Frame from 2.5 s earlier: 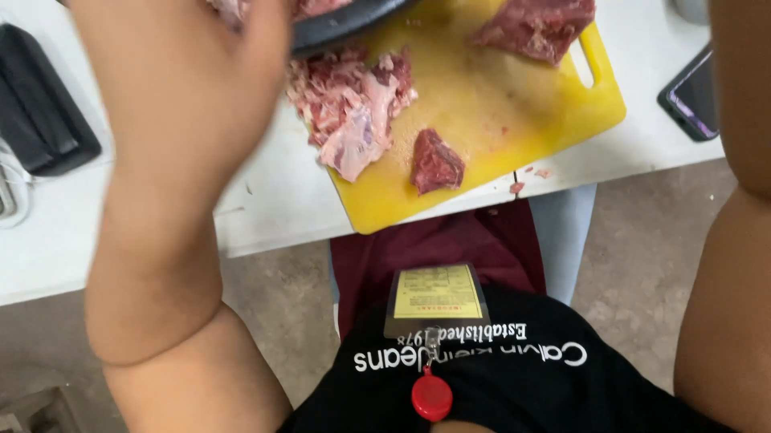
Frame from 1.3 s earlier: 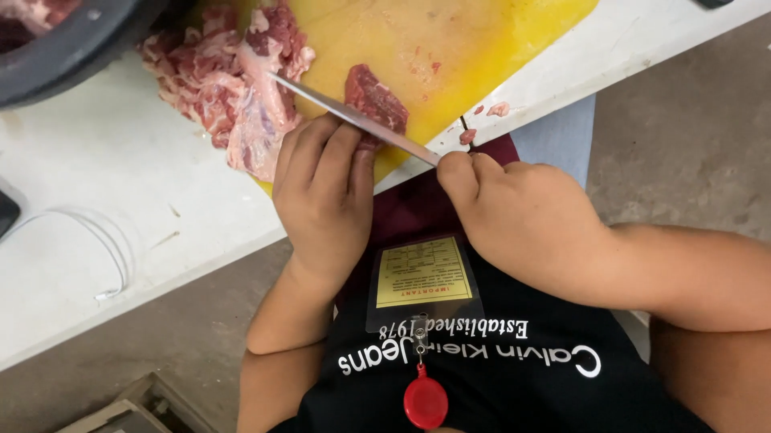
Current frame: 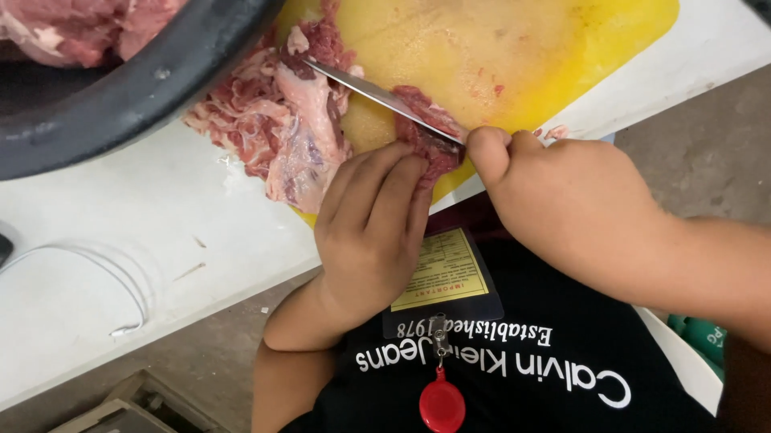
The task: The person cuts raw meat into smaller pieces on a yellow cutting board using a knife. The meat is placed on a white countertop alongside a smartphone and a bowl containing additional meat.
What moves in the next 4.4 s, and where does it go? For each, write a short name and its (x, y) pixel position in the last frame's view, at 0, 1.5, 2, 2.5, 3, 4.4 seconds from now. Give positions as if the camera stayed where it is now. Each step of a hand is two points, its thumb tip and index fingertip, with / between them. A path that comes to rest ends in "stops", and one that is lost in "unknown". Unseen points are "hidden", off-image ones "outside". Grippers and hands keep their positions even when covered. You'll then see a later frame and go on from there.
pink-handled kitchen knife: (440, 130) (427, 152) (436, 146) (526, 122) (489, 155) (435, 154)
small dark red meat chunk: (428, 135) (428, 140) (423, 138) (434, 150) (446, 154) (442, 137)
marbled red meat slice: hidden hidden hidden (467, 71) (472, 8) (472, 8)
left hand: (424, 175)/(418, 162) (424, 171)/(426, 170) (417, 179)/(418, 169) (398, 182)/(403, 177) (408, 176)/(425, 172) (418, 156)/(418, 160)
right hand: (532, 169)/(515, 162) (522, 173)/(508, 178) (521, 168)/(510, 169) (564, 170)/(587, 148) (536, 196)/(548, 178) (536, 196)/(516, 190)

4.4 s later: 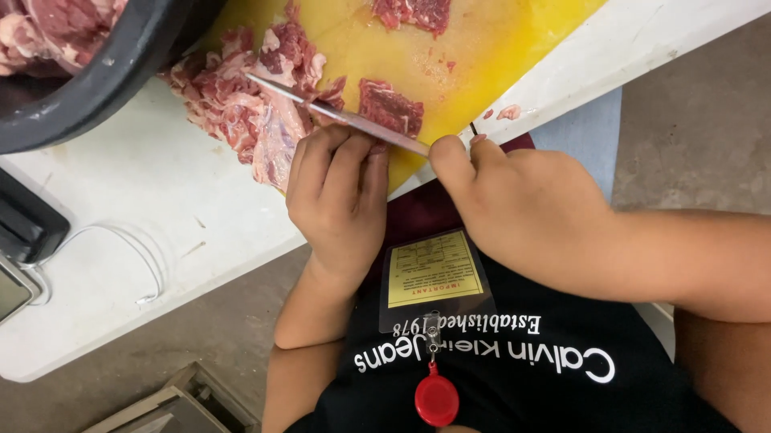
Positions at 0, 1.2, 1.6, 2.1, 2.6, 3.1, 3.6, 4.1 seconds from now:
pink-handled kitchen knife: (398, 140) (412, 130) (423, 121) (481, 107) (517, 104) (466, 96) (476, 91) (516, 95)
small dark red meat chunk: (385, 118) (387, 125) (390, 123) (398, 119) (403, 115) (403, 118) (393, 107) (380, 112)
triangular red meat slice: hidden hidden hidden (417, 80) (417, 54) stops
stringy meat scrap: hidden hidden hidden hidden hidden (358, 163) (336, 192) (271, 199)
left hand: (367, 137)/(367, 140) (365, 136)/(366, 139) (362, 136)/(363, 134) (357, 138)/(355, 140) (357, 147)/(365, 144) (350, 153)/(356, 149) (330, 182)/(332, 186) (286, 202)/(256, 187)
right hand: (497, 178)/(473, 170) (508, 142)/(492, 135) (515, 140)/(499, 121) (597, 146)/(554, 116) (578, 134)/(592, 120) (600, 126)/(550, 98) (574, 138)/(547, 105) (519, 144)/(533, 143)

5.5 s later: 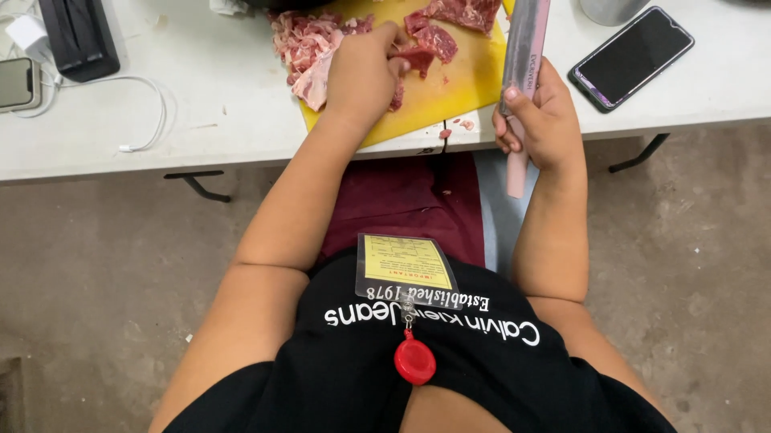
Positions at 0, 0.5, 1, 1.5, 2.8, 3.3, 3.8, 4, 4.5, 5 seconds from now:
pink-handled kitchen knife: (523, 66) (434, 97) (428, 92) (465, 70) (529, 57) (538, 35) (529, 41) (543, 43) stops
small dark red meat chunk: (395, 94) (393, 84) (396, 93) (378, 88) (366, 101) stops
left hand: (393, 62)/(400, 52) (396, 98)/(389, 73) (396, 100)/(390, 76) (361, 101)/(370, 66) (419, 28)/(433, 19) unknown
right hand: (506, 87)/(505, 67) (449, 130)/(437, 72) (459, 135)/(426, 71) (472, 97)/(471, 40) (526, 63)/(537, 9) (531, 62)/(540, 7) (524, 65)/(533, 13) (536, 65)/(556, 10) (531, 75)/(541, 18) (536, 84)/(549, 27)

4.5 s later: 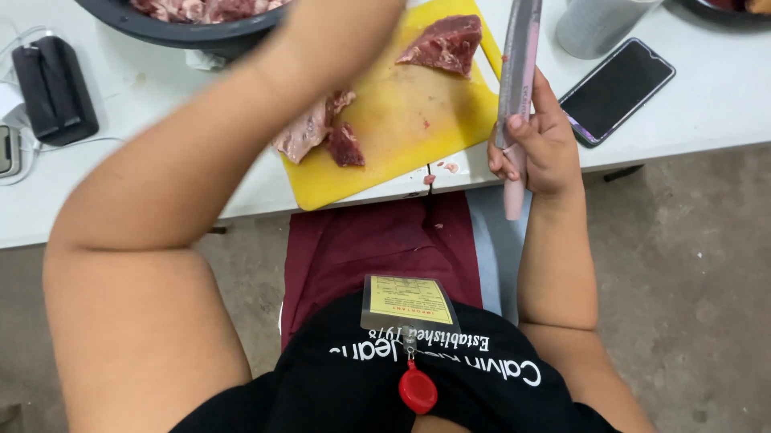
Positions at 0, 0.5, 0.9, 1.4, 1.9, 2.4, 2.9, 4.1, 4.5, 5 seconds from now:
pink-handled kitchen knife: (516, 87) (520, 86) (519, 107) (522, 83) (519, 92) (522, 91) (520, 87) (518, 92) (483, 110) (462, 98)
small dark red meat chunk: (345, 146) (345, 146) (369, 143) (380, 142) (388, 156) stops
left hand: (358, 8)/(373, 26) (356, 73)/(334, 57) (380, 162)/(363, 124) (388, 161)/(377, 120) (386, 166)/(379, 145) (386, 166)/(382, 149) (386, 166)/(383, 148) (386, 168)/(382, 150) (381, 164)/(377, 161) (384, 167)/(379, 152)
right hand: (510, 118)/(516, 58) (517, 126)/(526, 65) (511, 117)/(530, 63) (510, 116)/(529, 59) (502, 117)/(521, 63) (507, 121)/(527, 65) (504, 123)/(527, 65) (501, 126)/(522, 68) (475, 133)/(487, 82) (467, 130)/(462, 78)

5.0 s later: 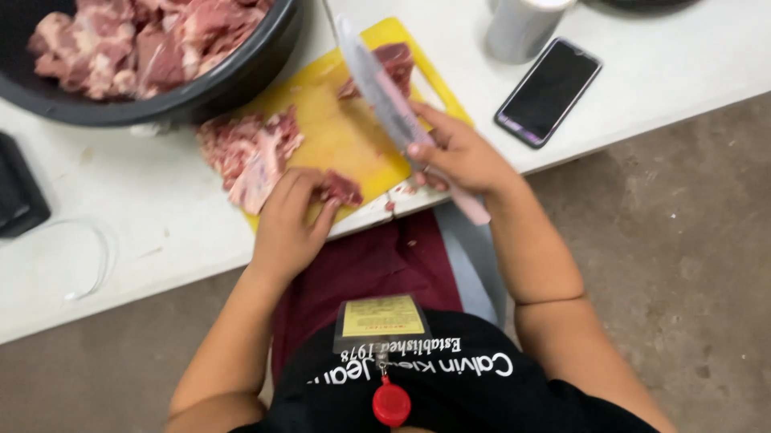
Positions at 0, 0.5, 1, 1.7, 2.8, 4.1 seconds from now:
pink-handled kitchen knife: (400, 120) (412, 116) (420, 113) (413, 106) (389, 153) (405, 143)
small dark red meat chunk: (341, 188) (353, 174) (367, 157) (369, 154) (374, 143) (358, 129)
left hand: (337, 199)/(329, 187) (351, 189)/(341, 172) (364, 168)/(354, 148) (364, 169)/(351, 143) (363, 155)/(365, 156) (360, 151)/(361, 148)
right hand: (410, 150)/(397, 101) (419, 151)/(401, 95) (435, 159)/(418, 96) (428, 149)/(423, 96) (452, 185)/(413, 154) (458, 126)/(407, 126)

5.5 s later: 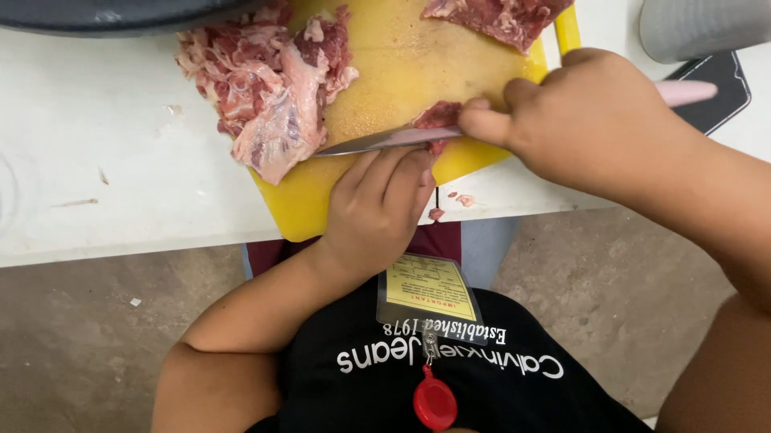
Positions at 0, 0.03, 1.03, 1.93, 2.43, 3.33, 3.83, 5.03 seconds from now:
pink-handled kitchen knife: (482, 127) (492, 124) (477, 153) (433, 182) (433, 183) (454, 174) (458, 162) (471, 141)
small dark red meat chunk: (436, 132) (436, 131) (411, 153) (422, 152) (421, 150) (412, 141) (407, 133) (398, 124)
left hand: (426, 170)/(427, 158) (424, 170)/(426, 159) (379, 150)/(395, 127) (397, 166)/(397, 158) (393, 164)/(389, 164) (391, 160)/(390, 167) (387, 161)/(393, 174) (383, 152)/(381, 162)
right hand: (537, 109)/(494, 104) (538, 110)/(497, 104) (484, 192)/(493, 171) (461, 235)/(460, 199) (465, 240)/(462, 201) (508, 212)/(487, 186) (531, 186)/(499, 171) (538, 155)/(497, 135)

